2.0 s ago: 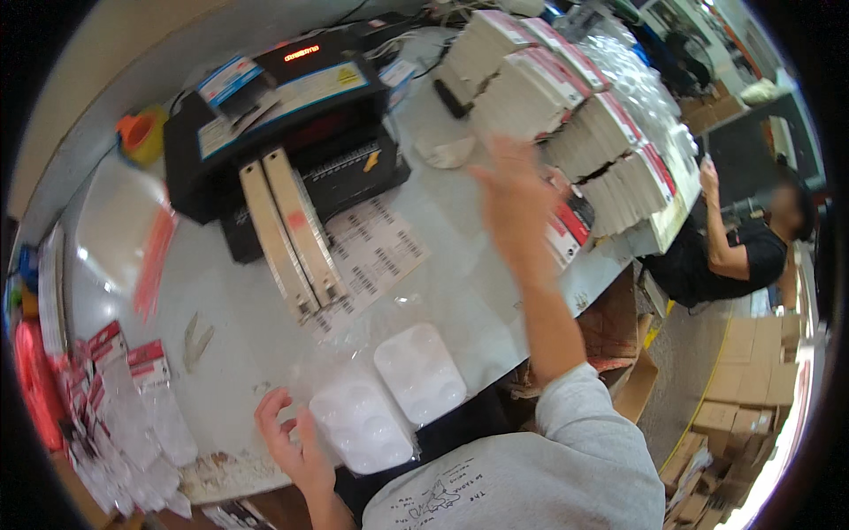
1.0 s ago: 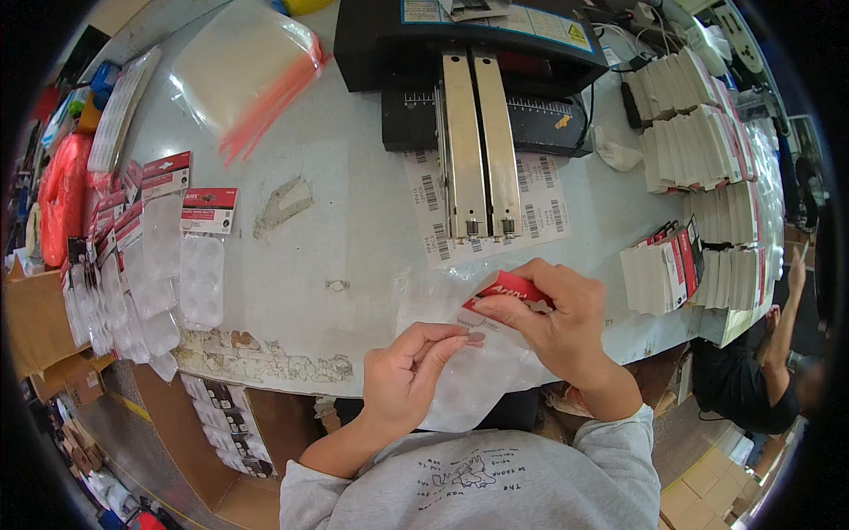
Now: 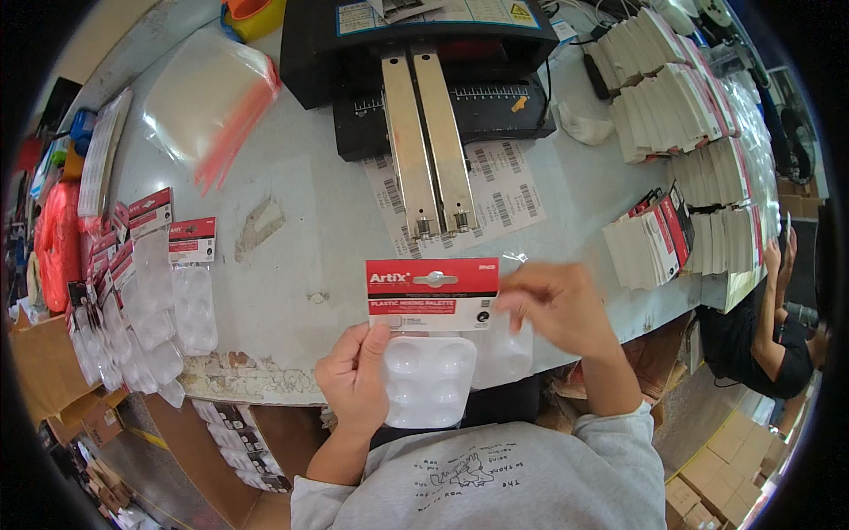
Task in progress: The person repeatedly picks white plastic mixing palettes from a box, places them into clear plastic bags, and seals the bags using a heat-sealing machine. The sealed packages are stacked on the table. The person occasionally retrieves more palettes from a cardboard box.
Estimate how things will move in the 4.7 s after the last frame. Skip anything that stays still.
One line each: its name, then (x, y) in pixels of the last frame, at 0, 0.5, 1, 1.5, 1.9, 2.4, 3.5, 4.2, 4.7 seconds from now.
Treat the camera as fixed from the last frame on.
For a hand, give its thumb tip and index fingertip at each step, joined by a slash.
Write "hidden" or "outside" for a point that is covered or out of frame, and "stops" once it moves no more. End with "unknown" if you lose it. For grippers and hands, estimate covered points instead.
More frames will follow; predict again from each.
bagged white palette: (428, 376) (433, 378) (441, 314) (287, 330) (270, 331) (270, 331) (270, 331) (270, 331) hidden
red Artix header card: (431, 294) (432, 295) (417, 216) (271, 257) (269, 261) (269, 261) (269, 261) (269, 261) hidden
bagged white palette: hidden hidden (412, 379) (412, 379) (417, 374) (449, 384) (444, 346) (444, 312) (274, 334)
red Artix header card: hidden hidden hidden (671, 219) (686, 254) (468, 313) (425, 250) (418, 215) (265, 257)
left hand: (382, 327)/(387, 323) (380, 330)/(387, 329) (380, 250)/(382, 271) (274, 296)/(256, 298) (396, 333)/(381, 332) (436, 345)/(436, 343) (383, 276)/(397, 293) (376, 245)/(393, 268) (318, 313)/(299, 299)
right hand: (490, 293)/(489, 285) (496, 328)/(494, 338) (482, 232)/(479, 244) (653, 223)/(681, 198) (644, 245)/(675, 232) (456, 331)/(491, 305) (485, 261)/(484, 273) (483, 229)/(478, 238) (658, 231)/(686, 212)

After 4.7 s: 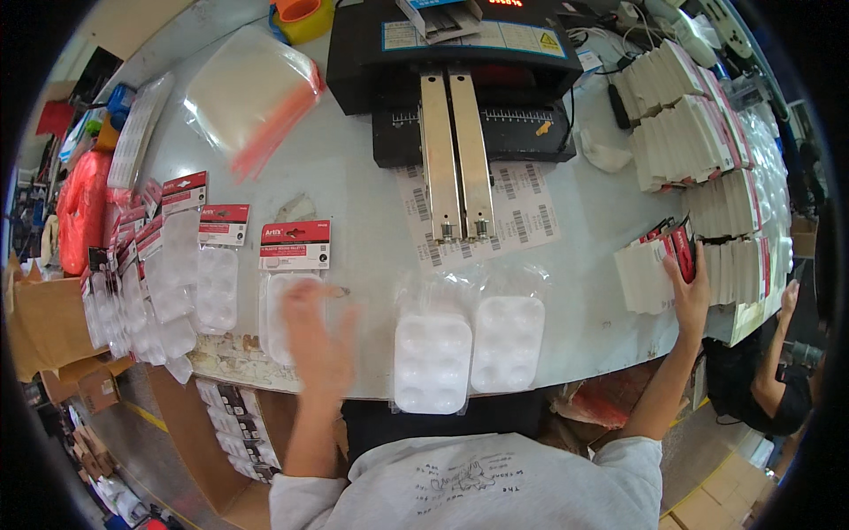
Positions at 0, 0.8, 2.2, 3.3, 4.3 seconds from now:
bagged white palette: (431, 360) (456, 373) (452, 340) (293, 313) (293, 313)
red Artix header card: (682, 252) (491, 315) (443, 260) (281, 241) (281, 241)
bagged white palette: hidden hidden (428, 396) (428, 396) (467, 379)
red Artix header card: hidden hidden hidden (681, 252) (500, 315)
left hand: (337, 306)/(321, 290) (448, 340)/(446, 342) (403, 287)/(407, 307) (391, 325)/(368, 307) (455, 347)/(460, 342)
right hand: (668, 260)/(697, 242) (487, 317)/(499, 300) (501, 291)/(492, 298) (659, 266)/(693, 239) (483, 325)/(507, 308)

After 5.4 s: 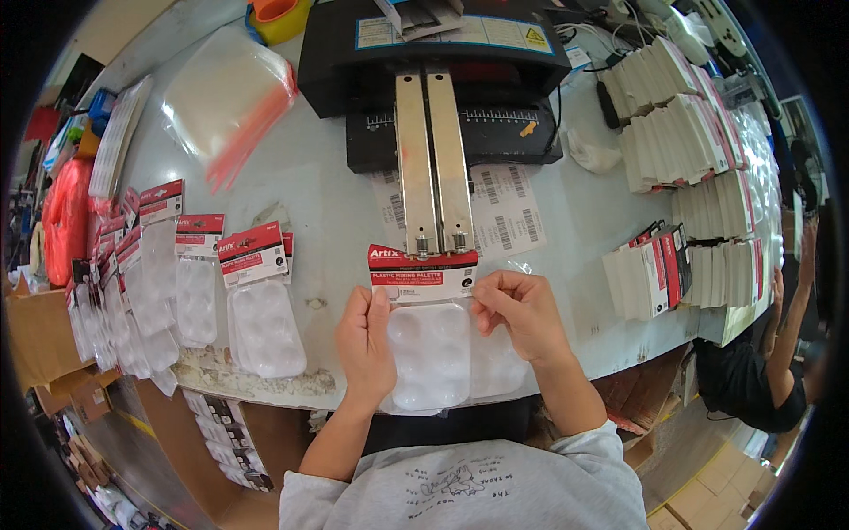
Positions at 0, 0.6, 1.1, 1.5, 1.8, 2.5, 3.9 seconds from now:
bagged white palette: (428, 354) (442, 355) (441, 386) (432, 327) (375, 339) (327, 322) (327, 322)
red Artix header card: (422, 273) (428, 266) (434, 288) (417, 234) (357, 243) (303, 251) (303, 251)
bagged white palette: hidden hidden hidden (407, 392) (407, 392) (465, 359) (432, 382)
red Artix header card: hidden hidden hidden hidden hidden (673, 296) (435, 298)
left hand: (379, 291)/(386, 314) (381, 277)/(385, 303) (385, 305)/(390, 335) (380, 262)/(385, 289) (325, 279)/(327, 287) (456, 323)/(443, 324) (388, 333)/(397, 331)
right hand: (479, 288)/(476, 298) (490, 267)/(493, 284) (492, 301)/(497, 312) (483, 256)/(483, 267) (586, 239)/(597, 230) (629, 281)/(653, 254) (499, 338)/(493, 343)

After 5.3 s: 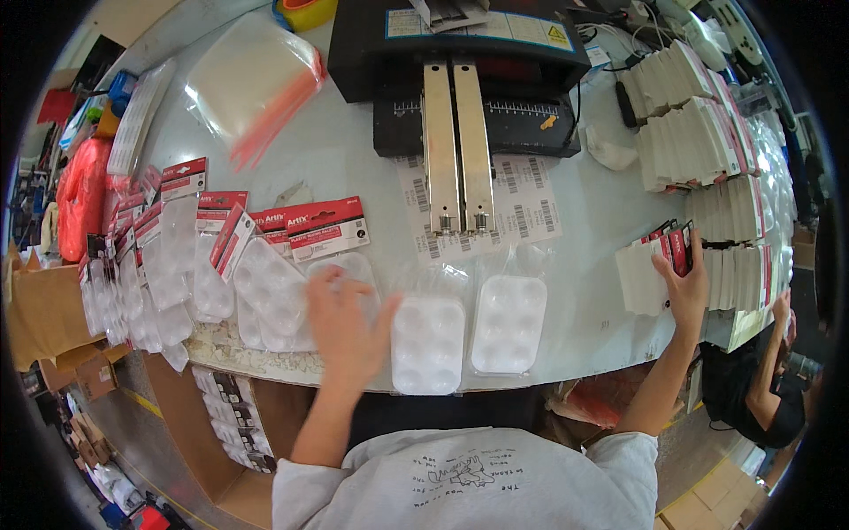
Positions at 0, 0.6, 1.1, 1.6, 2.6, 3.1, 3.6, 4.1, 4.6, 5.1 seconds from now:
bagged white palette: (427, 343) (460, 379) (441, 366) (453, 329) (333, 306) (277, 290) stops
red Artix header card: (679, 249) (482, 309) (455, 285) (442, 242) (304, 222) (241, 235) stops
bagged white palette: hidden hidden hidden hidden (429, 342) (431, 343) (457, 374) (440, 356) (451, 340) (449, 304)
red Artix header card: hidden hidden hidden hidden hidden (683, 263) (489, 313) (448, 283) (444, 259) (441, 215)
left hand: (365, 295)/(346, 286) (449, 338)/(449, 335) (411, 308)/(419, 312) (404, 262)/(408, 281) (303, 237)/(303, 240) (409, 308)/(396, 307) (443, 338)/(443, 340) (395, 306)/(403, 302) (403, 290)/(413, 302) (400, 242)/(406, 265)
right hand: (656, 260)/(692, 233) (471, 312)/(512, 302) (511, 302)/(511, 299) (503, 260)/(495, 272) (646, 232)/(661, 210) (668, 252)/(689, 246) (476, 328)/(492, 306) (503, 316)/(498, 313) (505, 285)/(496, 293) (503, 241)/(492, 245)

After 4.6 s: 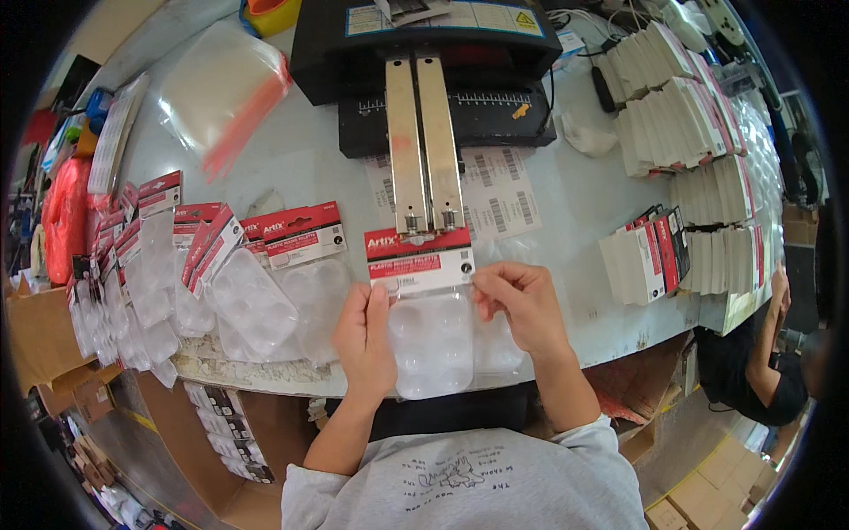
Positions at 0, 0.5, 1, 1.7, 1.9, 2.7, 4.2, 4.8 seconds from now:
bagged white palette: (430, 343) (427, 306) (239, 307) (239, 307) (239, 307) (239, 307) hidden hidden
red Artix header card: (419, 260) (414, 214) (211, 241) (211, 241) (211, 241) (211, 241) hidden hidden
bagged white palette: (398, 310) (398, 310) (405, 336) (455, 377) (436, 381) (448, 381) (252, 322) (211, 317)
red Artix header card: hidden hidden (664, 240) (526, 292) (469, 292) (466, 318) (220, 242) (173, 289)
bagged white palette: hidden hidden hidden (403, 306) (403, 306) (403, 306) (403, 306) (425, 378)
red Artix header card: hidden hidden hidden hidden hidden hidden (663, 237) (625, 273)
left hand: (378, 294)/(390, 306) (372, 245)/(381, 268) (450, 290)/(429, 281) (438, 338)/(450, 326) (426, 340)/(435, 337) (429, 331)/(429, 337) (243, 266)/(214, 250) (407, 326)/(414, 320)
right hand: (484, 283)/(475, 291) (479, 238)/(469, 242) (635, 252)/(678, 227) (517, 311)/(543, 270) (461, 302)/(486, 272) (457, 322)/(475, 300) (646, 225)/(680, 202) (587, 281)/(605, 256)

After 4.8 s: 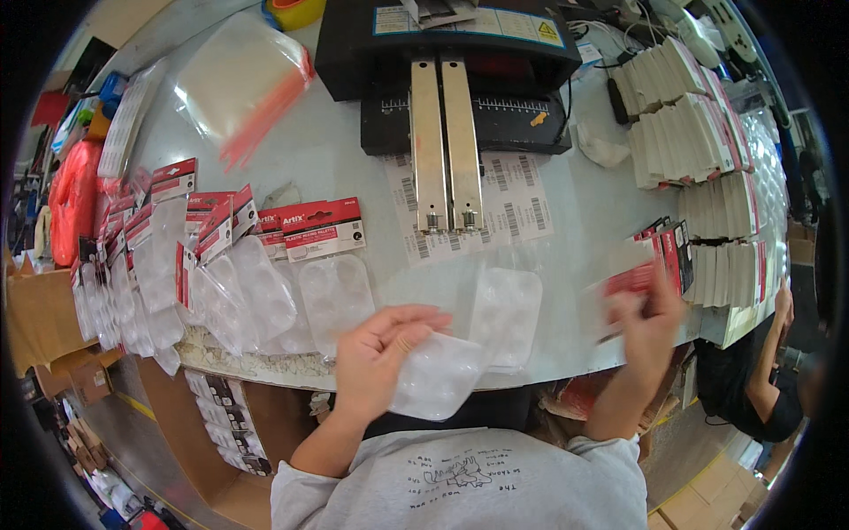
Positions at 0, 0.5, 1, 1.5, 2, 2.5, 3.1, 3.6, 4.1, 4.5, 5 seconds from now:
bagged white palette: (435, 375) (453, 377) (429, 358) (441, 353) (443, 308) (351, 265) (351, 265) (351, 265) (351, 265) (351, 265) hidden
red Artix header card: (633, 281) (484, 312) (436, 277) (434, 263) (432, 215) (309, 208) (309, 208) (309, 208) (309, 208) (309, 208) hidden
bagged white palette: (505, 318) (505, 318) (505, 318) (505, 318) (505, 318) (509, 319) (464, 366) (443, 361) (445, 345) (444, 301) (367, 310)
red Artix header card: hidden hidden hidden hidden hidden (669, 254) (496, 297) (463, 292) (433, 259) (428, 215) (327, 217)
left hand: (420, 322)/(426, 318) (439, 335)/(439, 336) (385, 303)/(394, 303) (392, 289)/(402, 301) (378, 247)/(384, 263) (490, 278)/(473, 269) (446, 333)/(454, 329) (415, 315)/(419, 315) (390, 281)/(399, 300) (387, 234)/(396, 258) (318, 238)/(310, 243)
right hand: (596, 286)/(613, 264) (466, 328)/(487, 303) (495, 313)/(487, 314) (489, 290)/(482, 296) (519, 241)/(516, 237) (652, 258)/(683, 242) (493, 313)/(505, 288) (497, 296)/(505, 277) (491, 285)/(483, 294) (488, 241)/(479, 248) (619, 243)/(665, 220)

